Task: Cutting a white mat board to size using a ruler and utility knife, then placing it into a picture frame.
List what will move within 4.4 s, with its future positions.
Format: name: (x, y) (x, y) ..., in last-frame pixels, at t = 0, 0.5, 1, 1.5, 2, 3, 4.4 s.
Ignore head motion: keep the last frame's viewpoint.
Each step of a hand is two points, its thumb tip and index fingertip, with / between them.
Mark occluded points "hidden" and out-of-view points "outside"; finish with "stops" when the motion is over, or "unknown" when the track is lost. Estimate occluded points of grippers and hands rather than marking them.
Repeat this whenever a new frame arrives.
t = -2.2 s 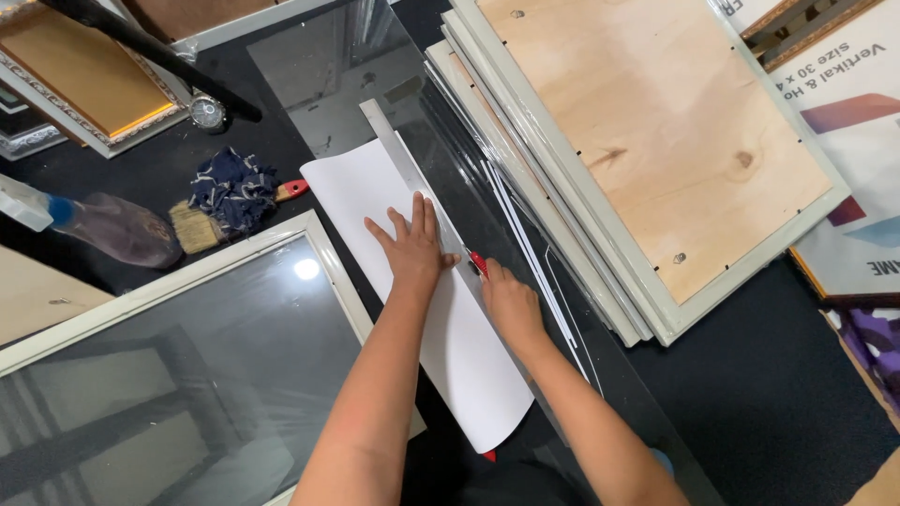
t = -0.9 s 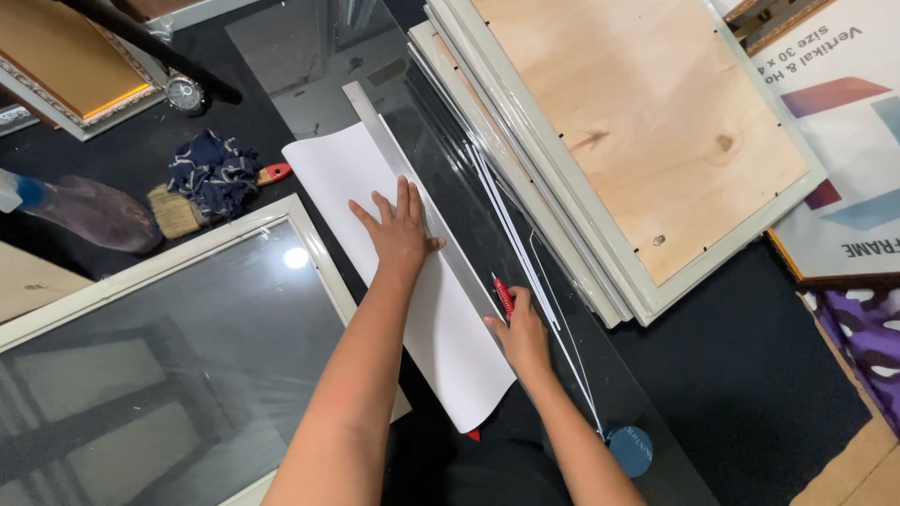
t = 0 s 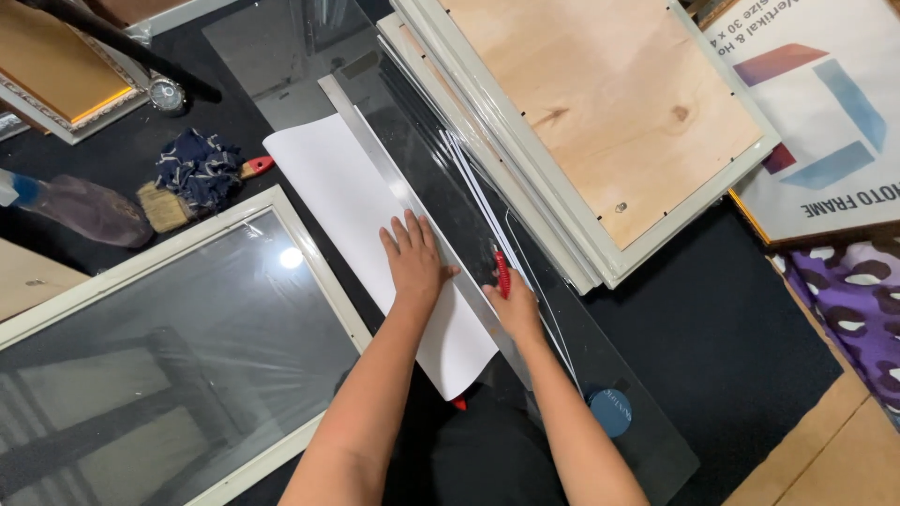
red utility knife: (502, 273) (528, 335) (524, 334) (461, 247) (453, 245) (472, 271) (494, 311)
left hand: (459, 271)/(423, 221) (457, 271)/(422, 222) (456, 271)/(423, 221) (458, 271)/(424, 221) (451, 270)/(424, 221) (459, 270)/(425, 220) (462, 291)/(432, 239)
right hand: (483, 286)/(496, 274) (503, 361)/(521, 340) (502, 362)/(519, 340) (458, 256)/(463, 245) (453, 253)/(458, 241) (472, 280)/(476, 268) (495, 324)/(500, 311)

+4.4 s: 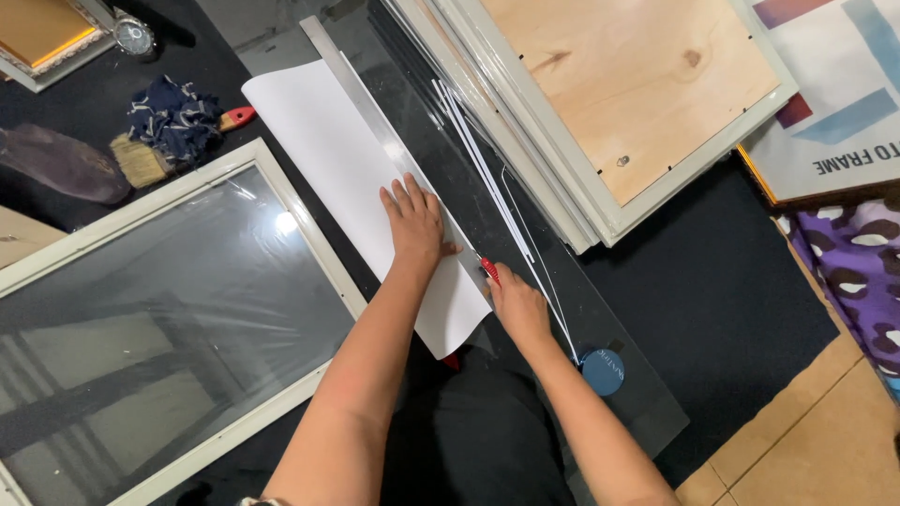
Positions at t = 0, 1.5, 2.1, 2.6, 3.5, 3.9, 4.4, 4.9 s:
red utility knife: (489, 270) (450, 190) (437, 183) (438, 184) (477, 245) (496, 274) (524, 317) (527, 281)
left hand: (457, 249)/(426, 194) (447, 225)/(426, 191) (434, 215)/(427, 188) (454, 249)/(428, 192) stops
right hand: (490, 282)/(496, 270) (446, 198)/(450, 188) (437, 194)/(443, 187) (438, 195)/(444, 188) (478, 257)/(482, 248) (497, 286)/(503, 275) (524, 331)/(530, 315) (521, 291)/(528, 283)

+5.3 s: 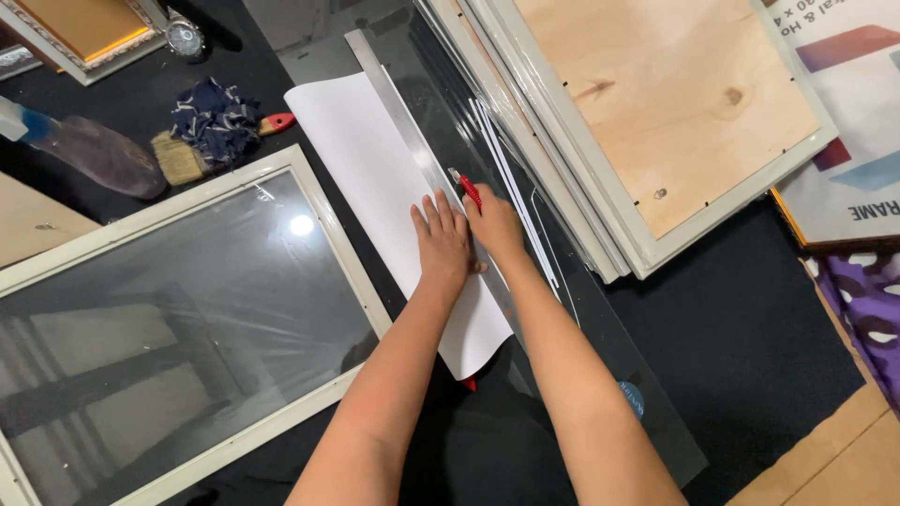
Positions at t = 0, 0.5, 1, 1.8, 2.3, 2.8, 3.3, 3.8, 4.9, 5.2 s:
long metal ruler: (443, 191) (433, 189) (433, 187) (445, 194) (449, 196) (452, 195) (452, 201) (448, 194) (462, 196) (540, 425)
red utility knife: (470, 190) (453, 178) (452, 177) (492, 250) (517, 296) (543, 344) (538, 274) (528, 252) (569, 295) (569, 295)
thin white paper strip: hidden hidden hidden hidden hidden hidden (453, 198) (484, 180) (492, 167) (492, 167)
left hand: (483, 268)/(454, 209) (485, 265)/(456, 202) (482, 265)/(455, 198) (482, 268)/(453, 210) (484, 268)/(453, 211) (484, 267)/(453, 211) (483, 270)/(453, 213) (485, 266)/(455, 210) (491, 270)/(457, 209) (493, 246)/(466, 198)
right hand: (463, 200)/(468, 195) (454, 189)/(461, 185) (451, 188)/(459, 188) (494, 263)/(499, 256) (519, 310)/(525, 300) (544, 360)/(550, 346) (519, 289)/(542, 270) (509, 275)/(533, 249) (540, 332)/(543, 303) (481, 277)/(496, 264)

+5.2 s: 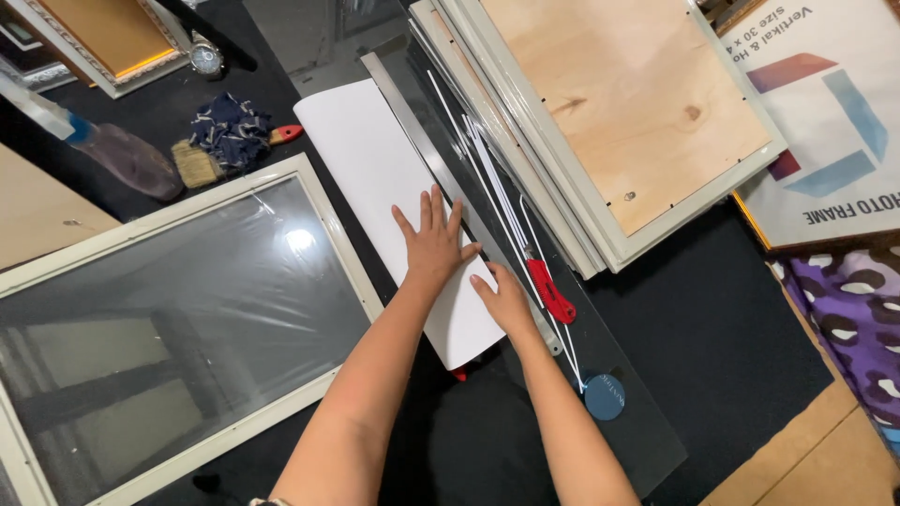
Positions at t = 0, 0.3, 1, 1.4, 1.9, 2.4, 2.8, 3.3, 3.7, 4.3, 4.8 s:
white mat board sheet: (404, 218) (408, 207) (457, 220) (413, 202) outside (97, 434) (202, 364) (189, 361) (182, 353) (176, 344) (181, 340)
left hand: (483, 246)/(458, 203) (452, 248)/(430, 207) (398, 505)/(377, 443) (383, 492)/(372, 444) (214, 454)/(244, 429) outside (179, 452)/(188, 444) (137, 470)/(152, 457) (67, 482)/(22, 482) (84, 473)/(44, 459) (155, 410)/(106, 366)
right hand: (472, 277)/(486, 266) (475, 265)/(483, 257) (511, 216)/(524, 192) (594, 219)/(609, 223) outside (284, 294)/(292, 262) (317, 280)/(324, 245) (370, 328)/(388, 310) (362, 336)/(379, 309) (346, 329)/(363, 300) (357, 331)/(369, 301)

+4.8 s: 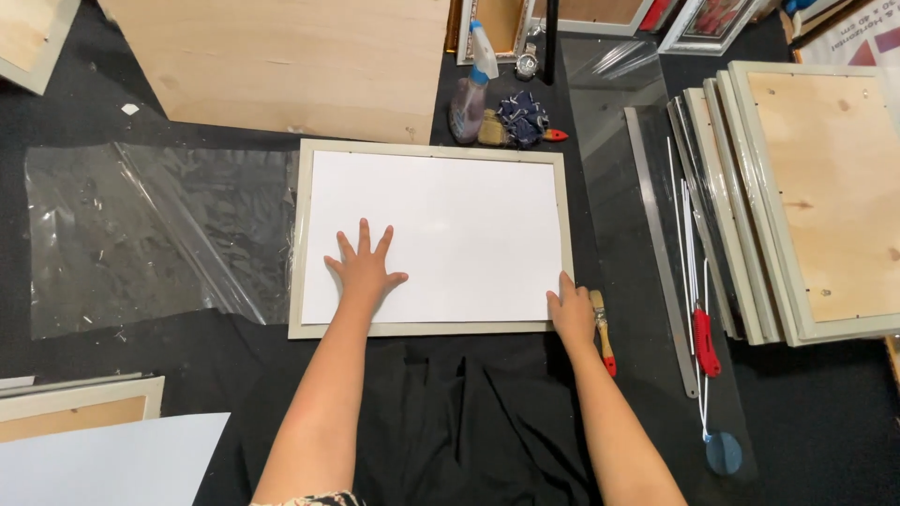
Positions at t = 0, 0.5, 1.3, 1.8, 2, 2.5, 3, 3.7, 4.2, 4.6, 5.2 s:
left hand: (404, 277)/(387, 231) (403, 276)/(388, 240) (413, 305)/(393, 238) (410, 312)/(398, 247) (407, 318)/(400, 249) (422, 316)/(399, 250) (421, 315)/(399, 250) (420, 308)/(396, 251) (439, 334)/(433, 275) (433, 336)/(425, 274) (424, 323)/(429, 273)
right hand: (551, 294)/(563, 278) (539, 300)/(546, 278) (508, 320)/(516, 290) (506, 318)/(517, 291) (507, 318)/(516, 291) (535, 323)/(542, 313) (540, 316)/(541, 312) (553, 321)/(564, 302) (559, 299)/(565, 295) (557, 298)/(565, 288) (556, 281)/(559, 277)

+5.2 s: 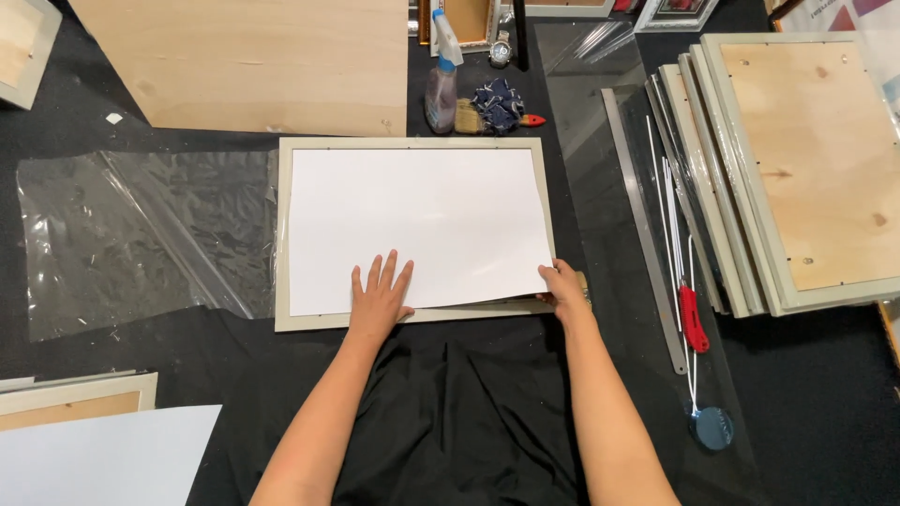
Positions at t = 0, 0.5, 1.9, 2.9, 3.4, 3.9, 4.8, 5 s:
white mat board sheet: (419, 228) (418, 230) (440, 236) (441, 288) (437, 299) (435, 296) (442, 302) (457, 302)
left hand: (410, 312)/(411, 263) (427, 320)/(437, 274) (301, 213)/(288, 216) (322, 282)/(281, 263) (329, 294)/(310, 267) (459, 283)/(446, 259) (457, 285)/(444, 262) (456, 286)/(461, 270)
right hand: (540, 265)/(544, 262) (540, 217)/(546, 210) (592, 211)/(587, 211) (577, 295)/(609, 266) (475, 293)/(482, 272) (511, 278)/(510, 263) (575, 279)/(573, 273) (593, 276)/(596, 273)

